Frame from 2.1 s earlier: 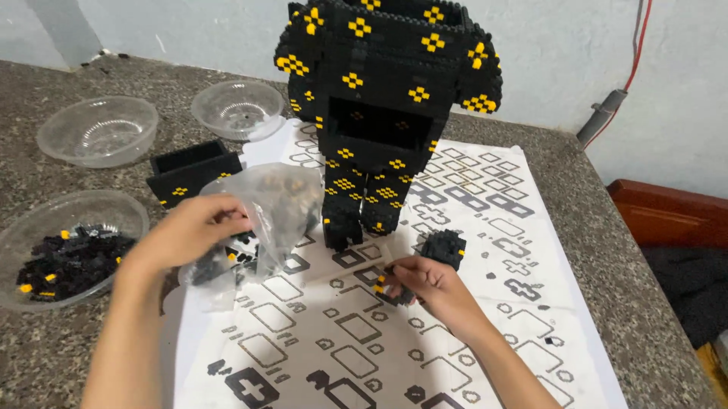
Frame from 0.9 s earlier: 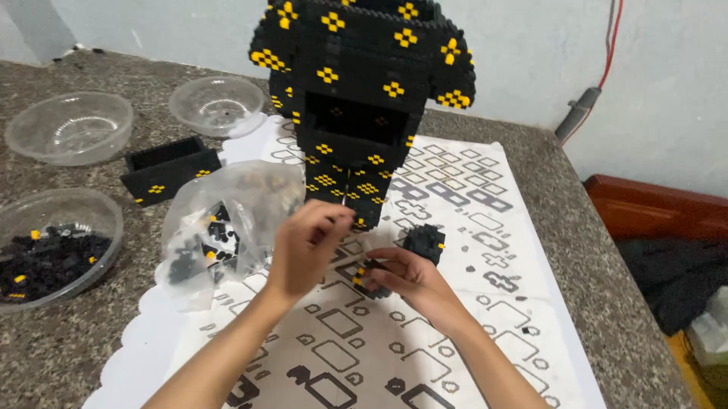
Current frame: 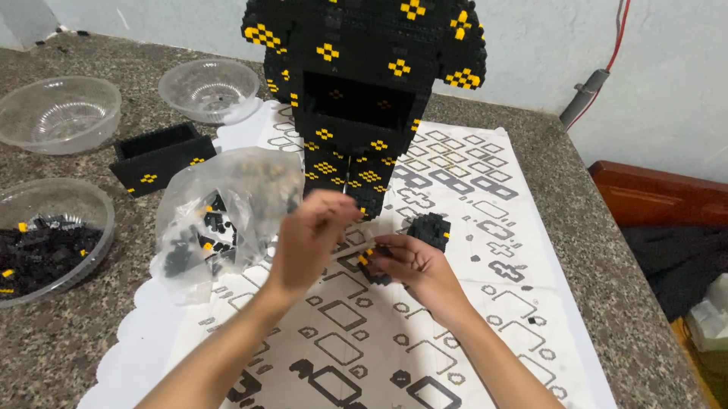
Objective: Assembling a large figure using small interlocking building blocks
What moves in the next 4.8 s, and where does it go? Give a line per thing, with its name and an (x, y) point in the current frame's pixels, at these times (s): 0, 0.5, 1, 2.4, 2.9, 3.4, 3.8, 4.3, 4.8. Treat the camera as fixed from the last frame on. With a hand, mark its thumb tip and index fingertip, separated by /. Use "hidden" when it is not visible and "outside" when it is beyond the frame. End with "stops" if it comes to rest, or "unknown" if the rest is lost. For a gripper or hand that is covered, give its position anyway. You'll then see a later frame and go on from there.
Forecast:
left hand: (348, 208)/(351, 206) (377, 247)/(381, 239) (380, 247)/(381, 242) (380, 250)/(382, 247) (374, 258)/(374, 260) (371, 256)/(366, 265) (372, 241)/(371, 237) (374, 248)/(383, 239) (383, 250)/(388, 239)
right hand: (380, 265)/(376, 237) (380, 269)/(382, 236) (383, 270)/(387, 242) (381, 271)/(382, 248) (375, 280)/(379, 264) (374, 278)/(378, 258) (384, 263)/(383, 243) (395, 255)/(388, 240) (399, 254)/(394, 239)

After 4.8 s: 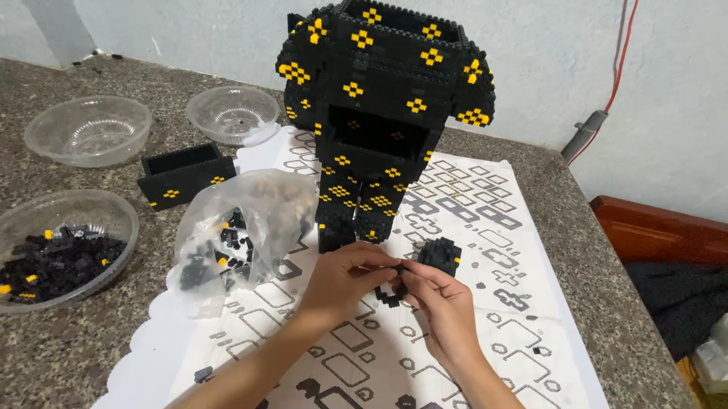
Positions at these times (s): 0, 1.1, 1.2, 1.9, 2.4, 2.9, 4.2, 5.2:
black and yellow block ring: (391, 289) (389, 288) (389, 288) (391, 287) (389, 289) (392, 282) (389, 285) (388, 310)
left hand: (393, 272)/(398, 262) (390, 272)/(395, 266) (389, 272)/(394, 265) (385, 273)/(391, 269) (385, 275)/(390, 272) (389, 273)/(396, 261) (389, 270)/(393, 265) (359, 281)/(370, 263)
right hand: (408, 277)/(403, 262) (405, 281)/(403, 264) (405, 281)/(403, 264) (402, 284)/(399, 267) (401, 287)/(398, 272) (413, 276)/(409, 258) (409, 277)/(406, 261) (383, 326)/(383, 282)

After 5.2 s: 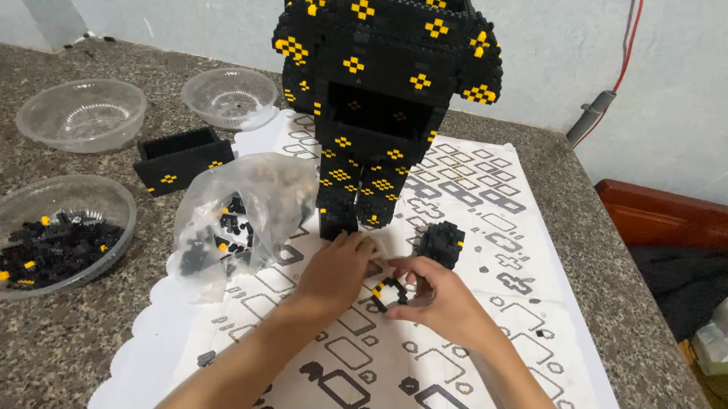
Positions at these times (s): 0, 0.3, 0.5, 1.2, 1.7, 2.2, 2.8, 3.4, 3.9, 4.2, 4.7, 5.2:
black and yellow block ring: (390, 295) (390, 291) (391, 292) (392, 295) (395, 297) (395, 295) (393, 294) (391, 296) (396, 272) (399, 262) (343, 205) (366, 242)
small white plastic hammer: (379, 252) (384, 252) (389, 251) (392, 267) (396, 291) (400, 280) (394, 268) (392, 273) (390, 277) (389, 279) stops
left hand: (360, 267)/(372, 248) (373, 255)/(374, 264) (380, 262)/(377, 274) (381, 270)/(383, 281) (377, 284)/(374, 298) (381, 285)/(373, 300) (381, 269)/(383, 270) (369, 265)/(376, 264) (378, 251)/(381, 255) (386, 254)/(390, 245) (325, 188)/(329, 183) (358, 233)/(358, 224)
right hand: (385, 311)/(385, 267) (393, 306)/(393, 262) (395, 305)/(392, 264) (395, 306)/(388, 266) (396, 307)/(388, 270) (396, 306)/(390, 271) (397, 306)/(389, 268) (395, 308)/(391, 266) (407, 285)/(402, 253) (407, 277)/(407, 242) (448, 239)/(446, 229) (433, 247)/(429, 237)

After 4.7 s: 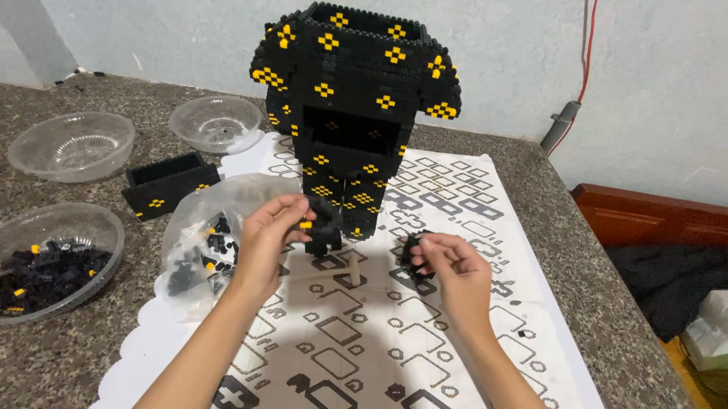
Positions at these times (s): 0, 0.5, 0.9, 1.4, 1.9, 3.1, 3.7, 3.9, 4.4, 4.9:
black and yellow block ring: (320, 218) (346, 253) (356, 274) (329, 286) stops
small white plastic hammer: (344, 270) (344, 270) (344, 270) (324, 304) (318, 310) (326, 313) (351, 299) (371, 237) (371, 261) (368, 260)
clear plastic bag of blocks: (229, 244) (229, 244) (229, 244) (229, 244) (229, 244) (235, 238) stops
left hand: (304, 204)/(309, 199) (339, 245)/(340, 237) (351, 265)/(354, 259) (317, 274)/(317, 276) (326, 262)/(302, 221) (192, 219)/(202, 220) (219, 237)/(216, 235) (231, 236)/(219, 235) (233, 237)/(227, 229) (236, 239)/(238, 226)
right hand: (424, 246)/(422, 237) (410, 255)/(407, 246) (387, 272)/(382, 259) (358, 323)/(355, 289) (357, 319)/(355, 292) (356, 324)/(350, 291) (392, 294)/(383, 280) (406, 275)/(400, 253) (396, 273)/(386, 262) (395, 271)/(386, 260)

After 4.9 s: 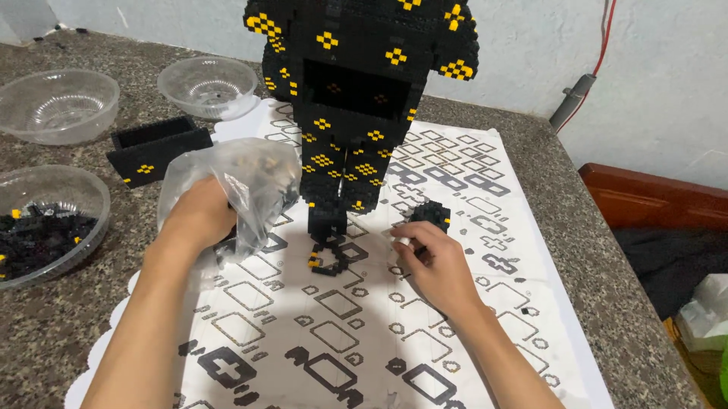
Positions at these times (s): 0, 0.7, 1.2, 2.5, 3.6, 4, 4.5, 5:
clear plastic bag of blocks: (234, 203) (235, 202) (228, 210) (221, 220) (228, 219) (228, 214) (230, 210) (220, 215)
small black block piece: hidden hidden hidden (398, 260) (396, 242) (396, 242) (401, 237) (392, 242)
left hand: (232, 209)/(234, 196) (257, 206)/(266, 203) (242, 207)/(256, 203) (396, 266)/(407, 242) (213, 226)/(222, 232) (194, 212)/(203, 208) (217, 203)/(209, 208) (299, 212)/(313, 214)

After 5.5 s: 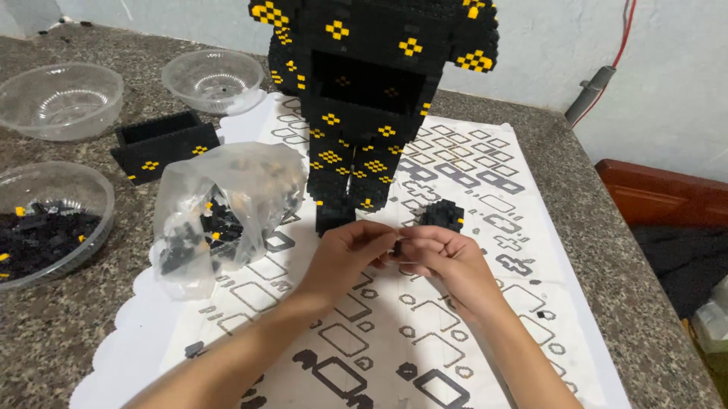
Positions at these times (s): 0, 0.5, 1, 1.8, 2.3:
small black block piece: (397, 247) (396, 245) (394, 245) (401, 247) (424, 231)
left hand: (394, 238)/(396, 233) (390, 236)/(393, 233) (393, 235)/(397, 233) (396, 241)/(399, 239) (382, 267)/(412, 248)
right hand: (406, 252)/(400, 231) (406, 251)/(406, 230) (404, 251)/(406, 230) (405, 251)/(404, 228) (434, 232)/(427, 219)

